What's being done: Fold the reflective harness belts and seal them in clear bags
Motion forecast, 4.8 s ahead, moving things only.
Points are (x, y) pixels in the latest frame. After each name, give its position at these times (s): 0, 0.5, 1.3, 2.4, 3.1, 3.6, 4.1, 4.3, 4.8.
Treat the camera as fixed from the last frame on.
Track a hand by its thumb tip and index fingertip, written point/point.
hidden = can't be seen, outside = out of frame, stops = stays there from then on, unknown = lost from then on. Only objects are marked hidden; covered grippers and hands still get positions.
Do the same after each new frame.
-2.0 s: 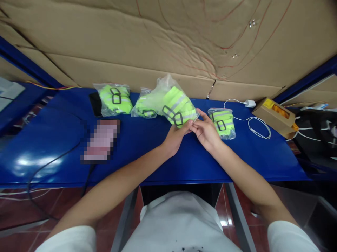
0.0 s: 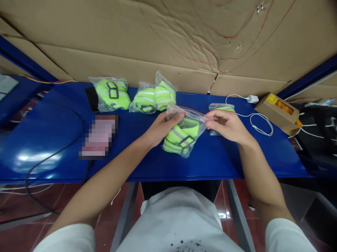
clear zip bag: (183, 130) (183, 128) (188, 133) (191, 143) (187, 146) (186, 152) stops
neon reflective harness belt: (182, 136) (181, 133) (186, 139) (190, 147) (186, 151) (185, 155) (183, 152) stops
left hand: (186, 112)/(188, 115) (176, 105)/(185, 110) (194, 127)/(193, 113) (202, 142)/(203, 125) (190, 120)/(188, 125) (192, 126)/(189, 129) (190, 125)/(187, 126) (191, 128)/(188, 127) (189, 124)/(188, 125)
right hand: (207, 123)/(203, 121) (205, 117)/(206, 117) (202, 120)/(205, 122) (197, 128)/(202, 129) (193, 129)/(199, 129) (191, 130)/(194, 132) (191, 129)/(192, 128) (190, 131)/(192, 131) (190, 128)/(192, 127)

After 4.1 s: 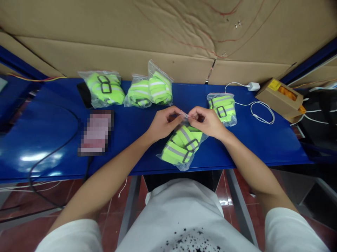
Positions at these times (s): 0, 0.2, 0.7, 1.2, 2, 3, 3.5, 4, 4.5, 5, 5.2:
clear zip bag: (182, 143) (182, 144) (182, 142) (192, 112) (177, 87) stops
neon reflective harness belt: (182, 145) (182, 147) (181, 144) (192, 115) (178, 90) stops
clear zip bag: (222, 109) (222, 109) (222, 109) (222, 109) (216, 118) (199, 120) (204, 121) (201, 116) (212, 96) (225, 75) (228, 69)
neon reflective harness belt: (223, 109) (223, 109) (223, 109) (223, 109) (219, 119) (196, 120) (201, 119) (201, 116) (209, 102) (217, 85) (217, 83)
left hand: (186, 117)/(184, 118) (187, 119)/(185, 119) (185, 115)/(185, 116) (190, 129)/(183, 100) (197, 111)/(195, 106) (188, 120)/(185, 121) (187, 122)/(185, 124) (183, 116)/(178, 115) (184, 119)/(183, 115) (184, 117)/(185, 116) (181, 112)/(182, 111)
right hand: (188, 120)/(189, 120) (187, 123)/(190, 122) (187, 119)/(189, 119) (206, 97)/(208, 104) (207, 107)/(205, 97) (187, 123)/(191, 125) (188, 124)/(190, 125) (203, 110)/(205, 113) unknown

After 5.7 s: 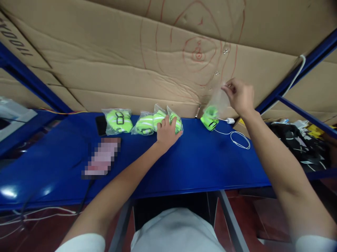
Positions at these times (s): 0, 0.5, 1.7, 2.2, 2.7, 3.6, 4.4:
clear zip bag: (175, 121) (170, 123) (175, 138) (175, 139) (175, 138) (178, 124) (222, 106)
neon reflective harness belt: (176, 122) (170, 123) (174, 136) (173, 137) (173, 137) (183, 124) (180, 122)
clear zip bag: (217, 105) (221, 117) (221, 122) stops
neon reflective harness belt: (210, 119) (199, 125) stops
left hand: (180, 131)/(176, 119) (171, 128)/(168, 118) (185, 148)/(183, 150) (184, 148)/(183, 151) (183, 149)/(182, 152) (157, 123)/(157, 126) (166, 131)/(162, 123)
right hand: (226, 83)/(228, 84) (232, 108)/(237, 109) (184, 143)/(187, 144) (185, 147)/(186, 149) (185, 148)/(187, 150) (198, 112)/(196, 115) (236, 101)/(238, 103)

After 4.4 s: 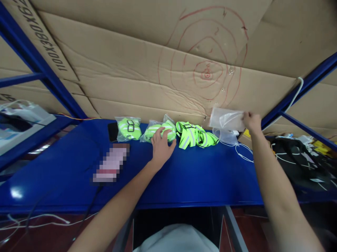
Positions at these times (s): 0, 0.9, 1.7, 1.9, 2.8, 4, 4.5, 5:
clear zip bag: (227, 119) (225, 133) (225, 133) (225, 133) (225, 133) (225, 133) (225, 133) hidden
clear zip bag: (168, 128) (165, 138) (177, 146) (178, 146) (178, 146) (176, 134) (202, 110) hidden
neon reflective harness belt: (168, 131) (163, 139) (175, 147) (175, 146) (176, 145) (179, 135) (190, 123) (188, 136)
neon reflective harness belt: (151, 132) (151, 132) (151, 132) (151, 132) (151, 132) (151, 132) (151, 132) (159, 132)
left hand: (174, 140)/(171, 132) (151, 134)/(153, 133) (190, 153)/(184, 154) (187, 153)/(183, 154) (183, 153)/(183, 156) (162, 128)/(163, 128) (178, 144)/(179, 143) (177, 143)/(176, 135)
right hand: (241, 115)/(243, 116) (189, 142)/(183, 143) (191, 146)/(190, 150) (190, 147)/(189, 151) (187, 151)/(190, 154) (194, 137)/(193, 140) (214, 90)/(218, 95) unknown

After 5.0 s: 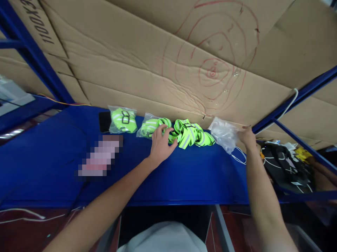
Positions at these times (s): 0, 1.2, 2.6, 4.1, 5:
clear zip bag: (153, 127) (181, 141) (176, 146) (193, 103) (228, 140)
neon reflective harness belt: (157, 127) (177, 141) (173, 145) (187, 117) (188, 121)
left hand: (175, 139)/(174, 132) (176, 149)/(180, 141) (188, 153)/(185, 158) (166, 128)/(166, 129) (153, 120)/(147, 112)

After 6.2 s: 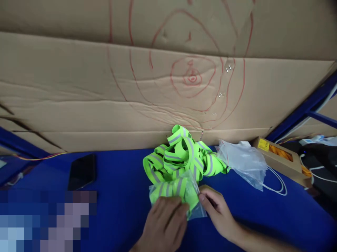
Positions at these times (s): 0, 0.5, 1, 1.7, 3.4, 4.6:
clear zip bag: (177, 196) (174, 195) (175, 197) (178, 197) hidden (239, 171)
neon reflective harness belt: (175, 194) (174, 196) (175, 197) (191, 196) (189, 181) (186, 188)
left hand: (181, 210)/(189, 207) (197, 213)/(190, 212) (190, 214)/(192, 217) (146, 185)/(149, 190) (177, 205)/(188, 181) (174, 212)/(179, 184)
right hand: (198, 196)/(199, 205) (198, 213)/(195, 212) (196, 218)/(195, 213) (204, 210)/(198, 207) unknown

